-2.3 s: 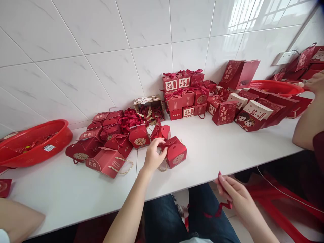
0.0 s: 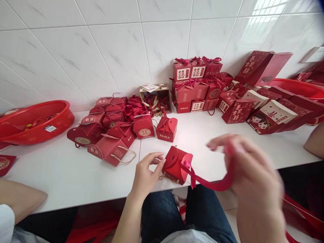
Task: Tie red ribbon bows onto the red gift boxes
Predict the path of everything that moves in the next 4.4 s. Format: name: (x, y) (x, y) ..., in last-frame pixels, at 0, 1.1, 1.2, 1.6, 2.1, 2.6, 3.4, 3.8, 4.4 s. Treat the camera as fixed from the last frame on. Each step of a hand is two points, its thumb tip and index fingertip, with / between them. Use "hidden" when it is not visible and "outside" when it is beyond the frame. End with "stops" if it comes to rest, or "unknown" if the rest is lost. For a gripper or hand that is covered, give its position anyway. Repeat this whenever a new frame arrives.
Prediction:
red gift box with tan rope handles: (177, 165) (177, 172) (177, 172) (178, 169) (178, 170) (177, 170) stops
red satin ribbon: (210, 184) (192, 183) (192, 183) (159, 168) (188, 165) (173, 165) (181, 161) (180, 160) (178, 160)
left hand: (164, 160)/(164, 155) (160, 154)/(162, 160) (163, 154)/(163, 161) (144, 159)/(143, 156) (164, 167)/(156, 174) (148, 168)/(138, 180) (149, 166)/(147, 168) (159, 180)/(155, 165) (139, 163)/(141, 162)
right hand: (237, 156)/(218, 160) (169, 156)/(173, 166) (169, 154)/(170, 162) (204, 157)/(201, 155) (198, 163)/(201, 169) (192, 150)/(195, 145) (205, 157)/(204, 155) (196, 160)/(191, 162) (208, 153)/(210, 155)

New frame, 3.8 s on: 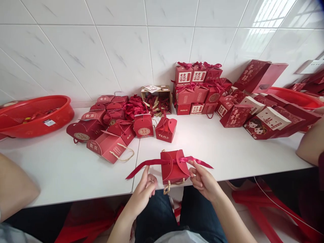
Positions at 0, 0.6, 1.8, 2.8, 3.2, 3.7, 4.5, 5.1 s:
red satin ribbon: (177, 160) (175, 160) (186, 160) (190, 154) (179, 137) (172, 149) (175, 160) (174, 163)
left hand: (156, 178)/(153, 164) (137, 161)/(139, 160) (162, 131)/(171, 132) (164, 134)/(172, 130) (176, 143)/(179, 154) (173, 144)/(171, 158) (123, 170)/(124, 170) (166, 162)/(161, 163)
right hand: (193, 161)/(188, 163) (205, 154)/(207, 157) (200, 132)/(194, 140) (211, 125)/(202, 132) (182, 134)/(182, 141) (180, 144)/(172, 147) (223, 154)/(220, 156) (181, 160)/(182, 151)

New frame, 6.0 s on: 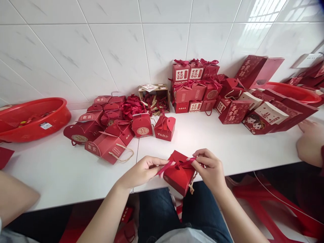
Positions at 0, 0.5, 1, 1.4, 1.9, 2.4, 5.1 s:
red gift box with tan rope handles: (179, 173) (176, 170) (177, 173) (179, 171) (184, 76) stops
red satin ribbon: (178, 164) (178, 165) (177, 166) (175, 169) (177, 165) (175, 161) (184, 65)
left hand: (167, 167)/(175, 168) (171, 164)/(180, 160) (172, 166)/(179, 168) (170, 163)/(173, 165) (173, 161)/(171, 169) (166, 153)/(160, 162) (130, 106)/(126, 103)
right hand: (190, 158)/(191, 168) (178, 165)/(177, 172) (181, 171)/(184, 172) (185, 169)/(185, 172) (191, 159)/(192, 163) (193, 165)/(197, 171) (170, 140)/(174, 121)

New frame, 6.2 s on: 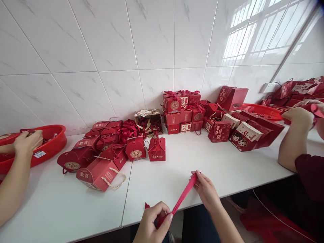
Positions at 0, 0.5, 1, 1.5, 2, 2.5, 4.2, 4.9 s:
red gift box with red cord handles: (157, 149) (159, 145) (164, 165) (167, 187) (168, 186) (168, 186) (167, 188) (166, 196)
red satin ribbon: (181, 198) (176, 178) (181, 197) (180, 201) (181, 197) (180, 195) (187, 193) (161, 177)
left hand: (172, 216)/(168, 226) (166, 149)/(157, 136) (162, 175)/(166, 160) (156, 185)/(161, 172) (151, 183)/(146, 193) (138, 189)/(141, 178) (156, 177)/(157, 176) (156, 180)/(154, 178)
right hand: (198, 171)/(192, 173) (211, 176)/(205, 174) (202, 186)/(199, 200) (186, 205)/(185, 226) (188, 200)/(188, 221) (186, 197)/(186, 216) (205, 180)/(197, 187) (166, 176)/(167, 183)

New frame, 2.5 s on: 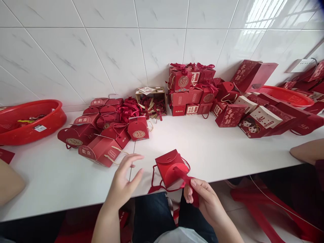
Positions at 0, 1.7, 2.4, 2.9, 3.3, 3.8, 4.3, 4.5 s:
red gift box with red cord handles: (172, 168) (171, 169) (170, 177) (170, 176) (170, 175) (171, 172) (169, 169) (167, 172)
red satin ribbon: (184, 178) (199, 182) (165, 159) (184, 191) (184, 192) (153, 166) (178, 167) (180, 171)
left hand: (141, 169)/(144, 159) (159, 158)/(160, 158) (159, 161)/(157, 159) (157, 154)/(157, 161) (162, 157)/(162, 163) (145, 157)/(145, 157) (159, 161)/(156, 170) (156, 163)/(155, 172)
right hand: (191, 180)/(190, 197) (225, 171)/(211, 176) (170, 158)/(171, 165) (170, 162)/(169, 168) (168, 162)/(168, 169) (188, 162)/(186, 160) (180, 163)/(184, 171) (181, 166)/(183, 169)

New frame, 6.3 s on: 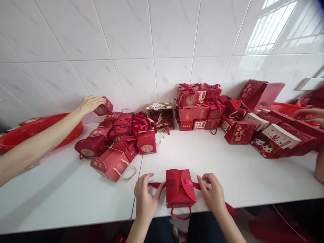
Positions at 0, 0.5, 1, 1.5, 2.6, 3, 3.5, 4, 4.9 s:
red satin ribbon: (184, 184) (188, 182) (184, 181) (182, 182) (191, 179) (192, 181) (193, 178) (187, 149) (177, 167)
left hand: (161, 184)/(154, 180) (168, 194)/(170, 186) (156, 181)/(154, 172) (137, 175)/(140, 179) (147, 149)/(152, 146) (161, 144)/(162, 141) (168, 140)/(175, 146) (189, 156)/(177, 143) (176, 160)/(178, 152)
right hand: (199, 178)/(205, 186) (194, 191)/(192, 201) (203, 185)/(202, 179) (219, 178)/(216, 180) (218, 148)/(214, 153) (207, 146)/(206, 152) (211, 137)/(208, 148) (190, 149)/(183, 151) (188, 165)/(177, 169)

